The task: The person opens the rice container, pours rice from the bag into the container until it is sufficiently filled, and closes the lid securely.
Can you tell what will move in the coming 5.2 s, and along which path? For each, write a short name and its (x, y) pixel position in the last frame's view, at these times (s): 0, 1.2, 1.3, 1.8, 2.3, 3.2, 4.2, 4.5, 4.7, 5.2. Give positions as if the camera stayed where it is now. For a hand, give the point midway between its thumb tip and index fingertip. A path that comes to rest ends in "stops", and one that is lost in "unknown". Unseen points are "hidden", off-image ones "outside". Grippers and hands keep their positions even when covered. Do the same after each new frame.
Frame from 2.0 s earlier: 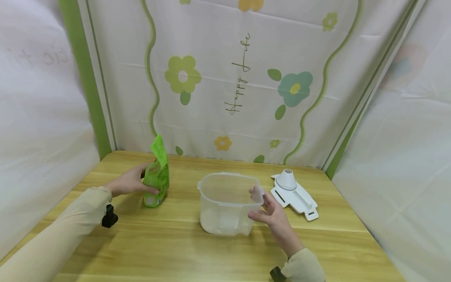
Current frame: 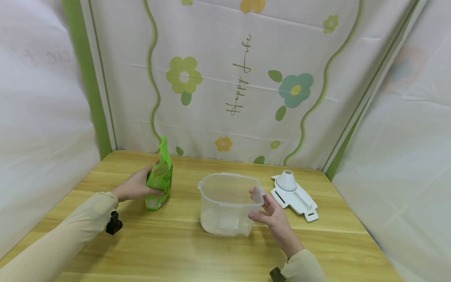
green rice bag: (160, 178) (184, 165) (188, 164) (205, 164) (210, 161) (221, 167) (225, 172) stops
left hand: (160, 180) (184, 172) (187, 170) (199, 173) (204, 166) (209, 172) stops

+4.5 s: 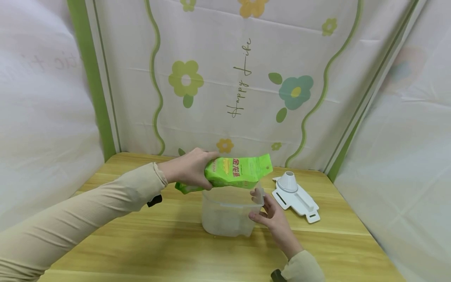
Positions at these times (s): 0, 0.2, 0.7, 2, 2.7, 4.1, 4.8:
green rice bag: (225, 172) (225, 172) (225, 173) (232, 180) (232, 186) stops

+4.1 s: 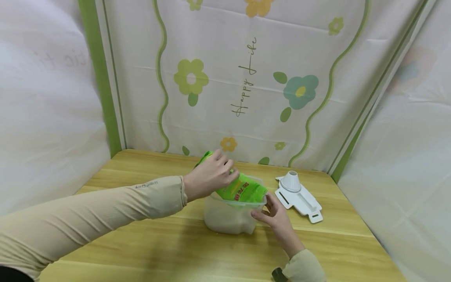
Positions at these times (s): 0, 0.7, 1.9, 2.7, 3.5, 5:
left hand: (227, 174) (227, 175) (220, 178) (215, 182) (217, 183) (210, 165)

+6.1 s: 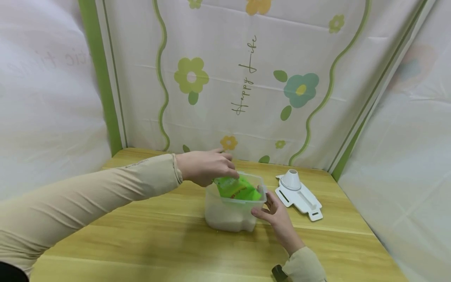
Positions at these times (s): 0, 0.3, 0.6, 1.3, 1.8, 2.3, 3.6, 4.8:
green rice bag: (236, 188) (236, 192) (234, 187) (232, 178) (228, 176) (228, 180) (231, 176) (223, 165)
left hand: (223, 177) (224, 180) (219, 171) (209, 164) (202, 170) (204, 166) (214, 156) (193, 168)

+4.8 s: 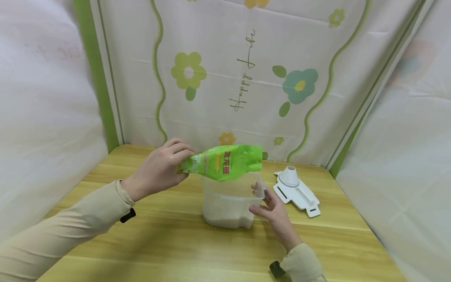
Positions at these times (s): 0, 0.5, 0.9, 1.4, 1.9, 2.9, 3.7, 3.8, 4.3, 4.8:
green rice bag: (221, 162) (214, 160) (192, 160) (160, 161) (143, 164) (142, 173) (141, 175) (142, 177) stops
left hand: (190, 166) (186, 175) (173, 181) (149, 183) (133, 184) (128, 189) (126, 187) (127, 186) (134, 180) (148, 172)

